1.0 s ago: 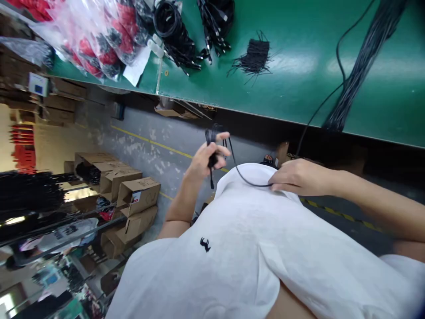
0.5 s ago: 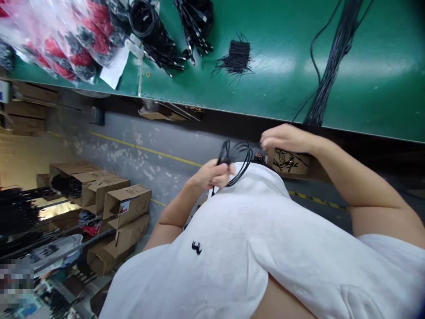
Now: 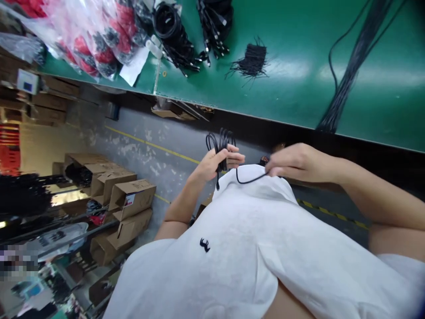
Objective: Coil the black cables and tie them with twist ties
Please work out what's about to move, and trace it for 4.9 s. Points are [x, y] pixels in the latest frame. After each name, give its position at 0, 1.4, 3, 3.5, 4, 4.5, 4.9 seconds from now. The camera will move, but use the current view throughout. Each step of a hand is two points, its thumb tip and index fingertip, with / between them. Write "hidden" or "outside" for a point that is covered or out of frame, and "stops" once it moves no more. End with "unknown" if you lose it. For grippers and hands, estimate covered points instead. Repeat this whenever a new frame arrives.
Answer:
black USB cable: [222, 149] [248, 155] [242, 134] [232, 132] [237, 149] [233, 141] [230, 139]
left hand: [228, 148]/[234, 150] [258, 171]/[261, 171] unknown
right hand: [269, 174]/[267, 177] [266, 170]/[267, 165] [246, 136]/[247, 148] [239, 131]/[242, 139] [243, 142]/[237, 130] [240, 133]/[230, 132] [231, 129]/[233, 129]

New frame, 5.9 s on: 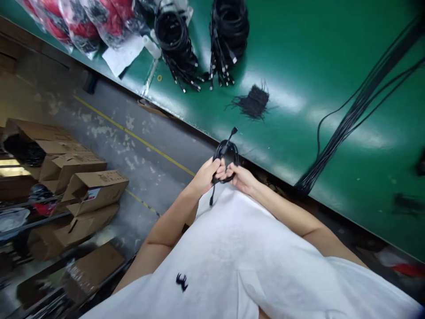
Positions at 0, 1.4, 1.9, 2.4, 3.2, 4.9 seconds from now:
black USB cable: [226, 159] [234, 159] [224, 158] [220, 176] [216, 161] [235, 146]
left hand: [223, 154]/[221, 165] [233, 158]/[231, 167] [220, 162]/[220, 151] [221, 155]/[225, 155] [219, 151]/[225, 140] unknown

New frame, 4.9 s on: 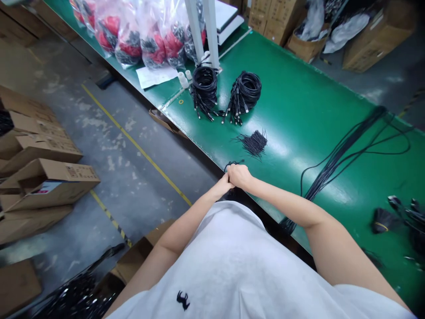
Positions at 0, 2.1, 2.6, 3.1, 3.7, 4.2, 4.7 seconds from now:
black USB cable: hidden [272, 226] [313, 254] [235, 207] [202, 199] [196, 206] [179, 215]
right hand: [230, 173]/[230, 173] [272, 225]/[267, 228] unknown

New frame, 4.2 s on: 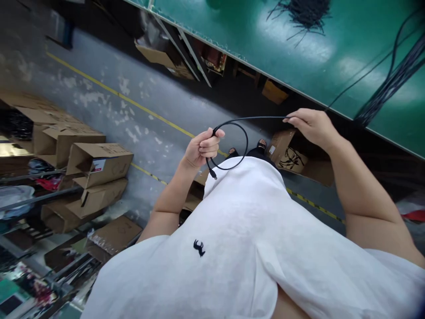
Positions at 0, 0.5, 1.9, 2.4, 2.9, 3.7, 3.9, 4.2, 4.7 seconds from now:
black USB cable: [229, 144] [213, 158] [219, 138] [269, 157] [223, 129] [239, 140] [214, 127] [263, 138] [222, 130]
left hand: [211, 129]/[218, 135] [200, 150]/[206, 155] [211, 115]/[224, 120] [273, 160]/[267, 174] [216, 105]/[224, 118] [222, 117]/[226, 144] [191, 106]/[201, 99] [268, 141]/[264, 144] [189, 109]/[209, 105]
right hand: [289, 119]/[282, 121] [305, 120]/[299, 119] [293, 156]/[291, 158] [278, 150]/[275, 153] [308, 154]/[317, 159] [324, 121]/[313, 128] [316, 147]/[308, 146] [301, 153]/[283, 158] [321, 123]/[312, 131]

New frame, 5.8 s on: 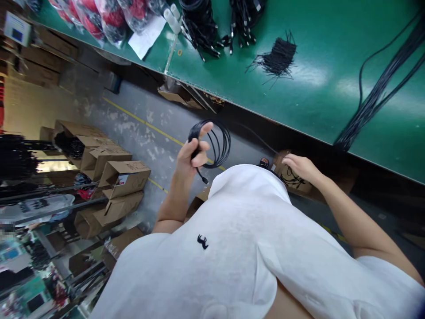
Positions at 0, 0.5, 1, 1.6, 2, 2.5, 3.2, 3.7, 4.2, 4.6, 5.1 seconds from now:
black USB cable: [211, 144] [241, 155] [233, 170] [228, 143] [226, 148] [235, 123] [240, 130] [235, 133] [238, 128] [231, 134] [236, 134]
black twist tie: hidden hidden hidden hidden [289, 82] [301, 79] [252, 128] [247, 135] [244, 137] [243, 143] [241, 140]
left hand: [199, 134]/[206, 126] [245, 162]/[247, 166] [233, 161]/[237, 169] [229, 149]/[229, 157] [220, 138]/[226, 152] [237, 114]/[244, 125] [242, 124]/[250, 139] [249, 144]/[242, 139] [244, 139]/[241, 131] [243, 148]/[239, 139] [241, 142]/[242, 136]
right hand: [284, 160]/[284, 165] [253, 154]/[256, 150] [235, 160]/[237, 161] [253, 127]/[247, 119] [290, 81]/[290, 82] [307, 79]/[305, 81] [241, 129]/[246, 133] [243, 136]/[247, 137] [243, 133]/[250, 136] [240, 142]/[246, 145] [240, 140]/[244, 145]

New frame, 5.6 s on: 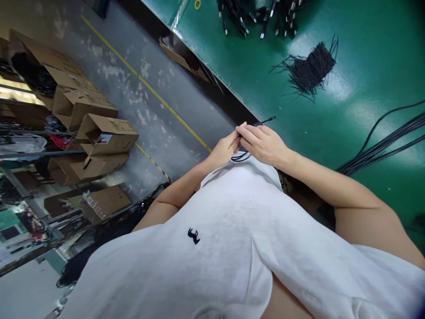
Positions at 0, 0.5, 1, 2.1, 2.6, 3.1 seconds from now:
black USB cable: [242, 148] [243, 154] [250, 110] [279, 92] [274, 111] [268, 94]
left hand: [243, 138]/[247, 127] [247, 135]/[250, 132] [241, 121]/[248, 106] [266, 138]/[273, 126] [281, 122]/[283, 120] [289, 103]/[288, 104]
right hand: [243, 143]/[238, 143] [245, 136]/[248, 138] [245, 112]/[245, 114] [268, 111]/[266, 114] [276, 108]/[274, 110] [288, 100]/[289, 107]

